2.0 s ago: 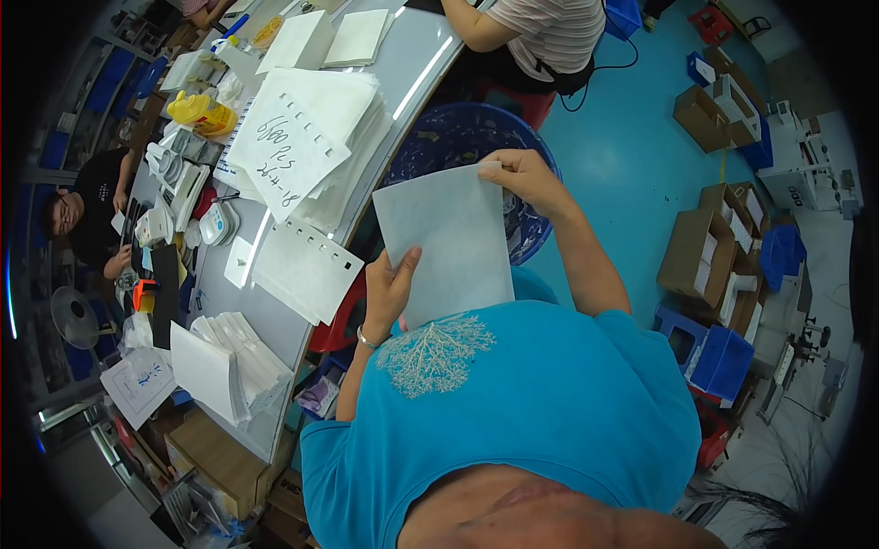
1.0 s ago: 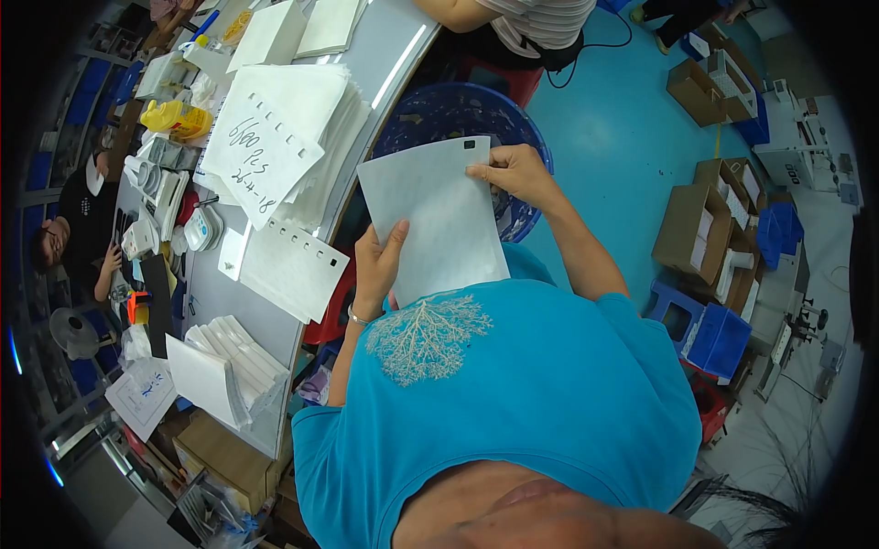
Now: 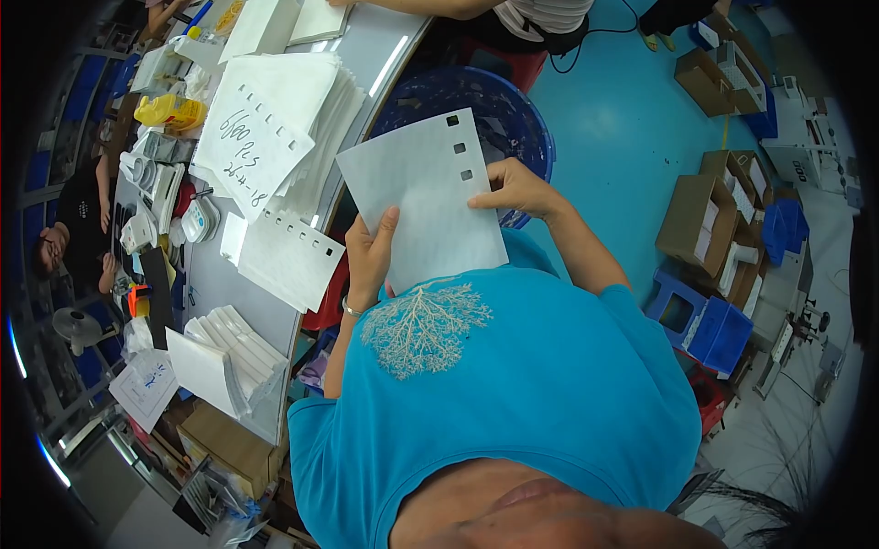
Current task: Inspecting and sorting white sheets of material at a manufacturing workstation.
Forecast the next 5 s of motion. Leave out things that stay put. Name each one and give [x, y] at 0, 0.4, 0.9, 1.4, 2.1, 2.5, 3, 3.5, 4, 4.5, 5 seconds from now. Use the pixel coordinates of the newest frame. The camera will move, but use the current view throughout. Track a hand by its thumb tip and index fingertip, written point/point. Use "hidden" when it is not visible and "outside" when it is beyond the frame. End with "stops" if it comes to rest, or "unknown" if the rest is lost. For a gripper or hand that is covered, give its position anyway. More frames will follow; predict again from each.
white sheets with square cutouts: [426, 196] [424, 199] [417, 195] [402, 197] [367, 213] [260, 284] [284, 260] stops
white sheets with square cutouts: hidden hidden hidden hidden hidden hidden [196, 373] [196, 374] [251, 303] [390, 254] [438, 232]
left hand: [392, 209]/[392, 205] [390, 211]/[390, 207] [388, 214]/[385, 207] [370, 216]/[365, 206] [348, 240]/[340, 230] [242, 313]/[240, 310] [234, 365]/[206, 364] [225, 370]/[211, 365] [310, 338]/[300, 320] [372, 259]/[366, 233] [412, 235]/[414, 226]
right hand: [471, 201]/[467, 196] [472, 200]/[473, 201] [466, 218]/[464, 211] [476, 236]/[474, 233] [465, 201]/[470, 204] [476, 185]/[475, 184] [417, 218]/[415, 213] [383, 245]/[381, 240] [276, 286]/[279, 268] [430, 175]/[403, 155] [482, 163]/[465, 162]

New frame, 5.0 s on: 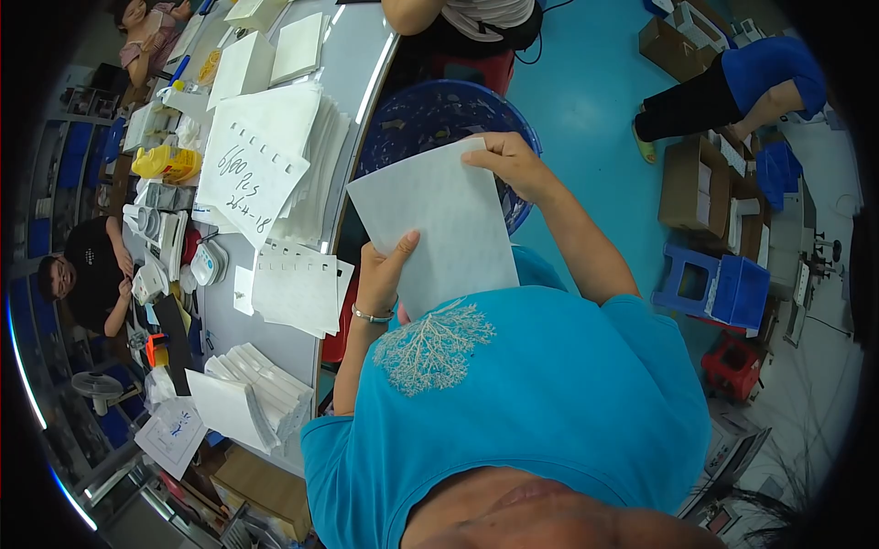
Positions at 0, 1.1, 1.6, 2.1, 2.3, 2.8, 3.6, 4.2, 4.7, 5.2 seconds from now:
white sheets with square cutouts: [438, 224] [422, 225] [430, 214] [428, 214] [429, 218] [428, 219] [428, 204] [431, 195] [434, 199] [430, 205]
left hand: [415, 233]/[416, 227] [403, 235]/[405, 234] [413, 223]/[408, 221] [407, 224]/[407, 225] [408, 224]/[408, 225] [407, 226]/[405, 226] [405, 214]/[402, 213] [409, 208]/[406, 209] [410, 214]/[406, 214] [409, 217]/[405, 217]
right hand: [467, 152]/[452, 157] [466, 127]/[459, 126] [454, 161]/[448, 160] [459, 181]/[458, 184] [460, 191]/[453, 185] [461, 195]/[462, 195] [470, 196]/[456, 185] [478, 199]/[467, 191] [482, 201]/[480, 204] [486, 223]/[480, 226]

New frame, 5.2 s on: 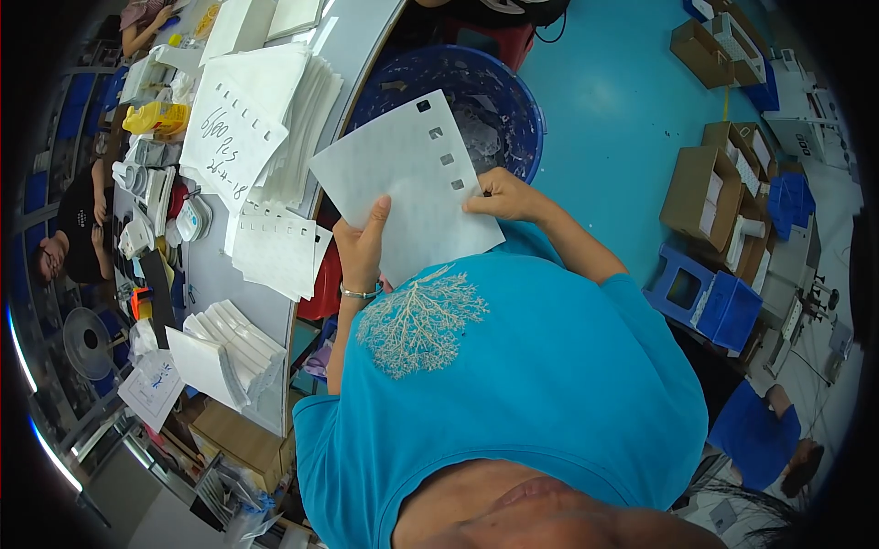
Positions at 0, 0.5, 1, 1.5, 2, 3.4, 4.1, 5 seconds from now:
stack of punched white sheets: hidden hidden hidden hidden hidden [248, 257] [256, 253] [300, 268]
white sheets with square cutouts: [408, 185] [397, 186] [391, 184] [381, 183] [376, 232] [263, 266] hidden hidden
left hand: [384, 197]/[383, 194] [373, 199]/[371, 195] [367, 202]/[365, 197] [353, 196]/[345, 187] [357, 237]/[349, 232] [249, 286]/[250, 273] [251, 276]/[224, 271] [276, 294]/[283, 277]
right hand: [469, 207]/[463, 209] [468, 216]/[475, 215] [470, 221]/[470, 216] [474, 143]/[471, 116] [419, 221]/[422, 217] [282, 271]/[273, 251] [264, 246]/[250, 228] [297, 115]/[317, 114]

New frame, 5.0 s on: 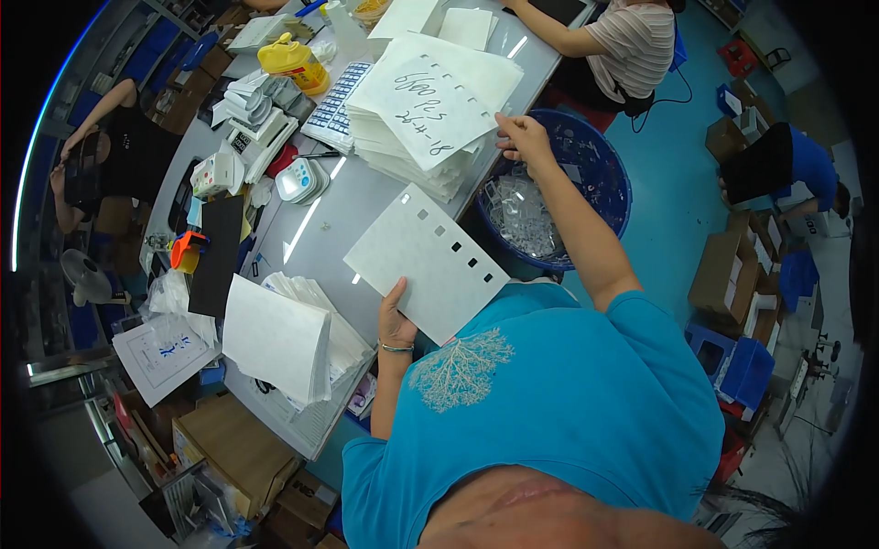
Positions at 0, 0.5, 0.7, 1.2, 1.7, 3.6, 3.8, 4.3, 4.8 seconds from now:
stack of punched white sheets: [426, 264] [396, 243] stops
white sheets with square cutouts: hidden [275, 334] [275, 334] [268, 327] [268, 326] [573, 225] [577, 229] [566, 226] [569, 211]
left hand: [402, 279]/[406, 266] [379, 248]/[374, 244] [391, 276]/[363, 266] [325, 346]/[290, 333] [317, 344]/[291, 331] [573, 217]/[562, 217] [582, 221]/[569, 224] [571, 217]/[560, 219] [582, 198]/[569, 202]
right hand: [498, 114]/[501, 123] [502, 168]/[500, 170] [500, 219]/[497, 216] [478, 245]/[473, 242] [473, 257]/[468, 254] [640, 164]/[618, 164] [630, 173]/[619, 171] [616, 175]/[610, 178] [616, 176]/[605, 169]

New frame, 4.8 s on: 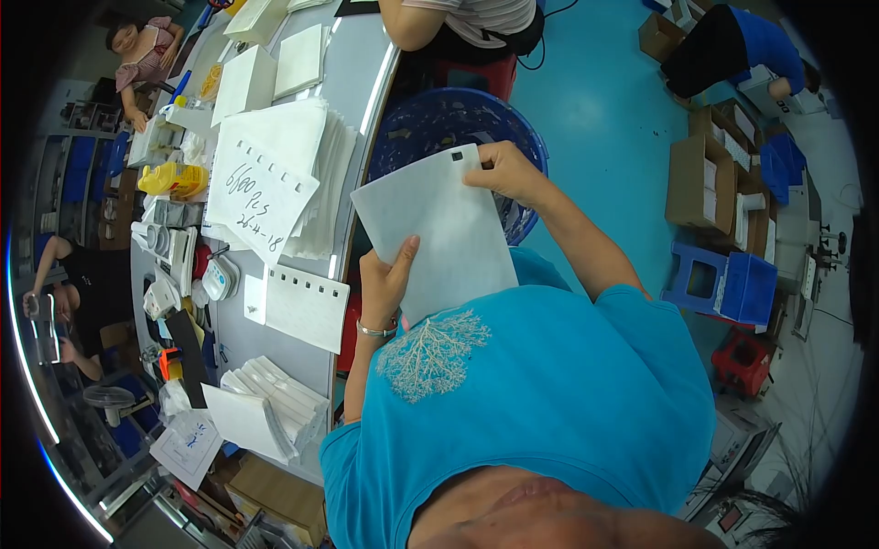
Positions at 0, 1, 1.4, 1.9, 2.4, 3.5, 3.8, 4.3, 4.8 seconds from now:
white sheets with square cutouts: [437, 231] [436, 210] [436, 213] [430, 215] [431, 217] [434, 217] [429, 221] [430, 225] [427, 229]
left hand: [416, 237]/[415, 237] [412, 215]/[412, 216] [415, 219]/[410, 218] [406, 221]/[405, 222] [410, 223]/[407, 224] [411, 230]/[410, 226] [408, 233]/[406, 230] [413, 239]/[409, 237] [401, 241]/[398, 235]
right hand: [467, 179]/[456, 172] [466, 181]/[463, 183] [464, 186]/[460, 179] [472, 205]/[469, 203] [477, 214]/[467, 210] [490, 202]/[472, 202] [488, 193]/[482, 178] [490, 236]/[491, 228] [501, 218]/[479, 220]

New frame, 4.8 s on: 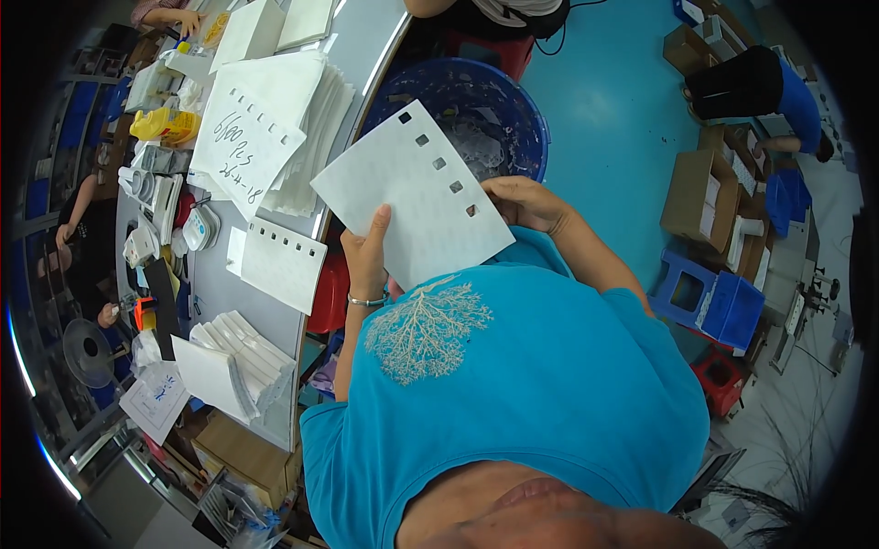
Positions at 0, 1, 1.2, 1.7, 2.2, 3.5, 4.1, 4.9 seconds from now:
white sheets with square cutouts: [413, 195] [403, 190] [399, 191] [372, 223] [268, 268] stops
left hand: [384, 204]/[383, 198] [386, 206]/[384, 200] [383, 208]/[380, 203] [350, 241]/[345, 233] [268, 290]/[259, 292] [225, 389]/[221, 398] [226, 397]/[223, 398] [222, 393]/[206, 384]
right hand: [492, 194]/[469, 192] [479, 223]/[480, 213] [479, 218]/[475, 200] [460, 214]/[451, 211] [450, 180]/[443, 174] [206, 360]/[194, 345] [231, 354]/[217, 345] [192, 326]/[197, 283]

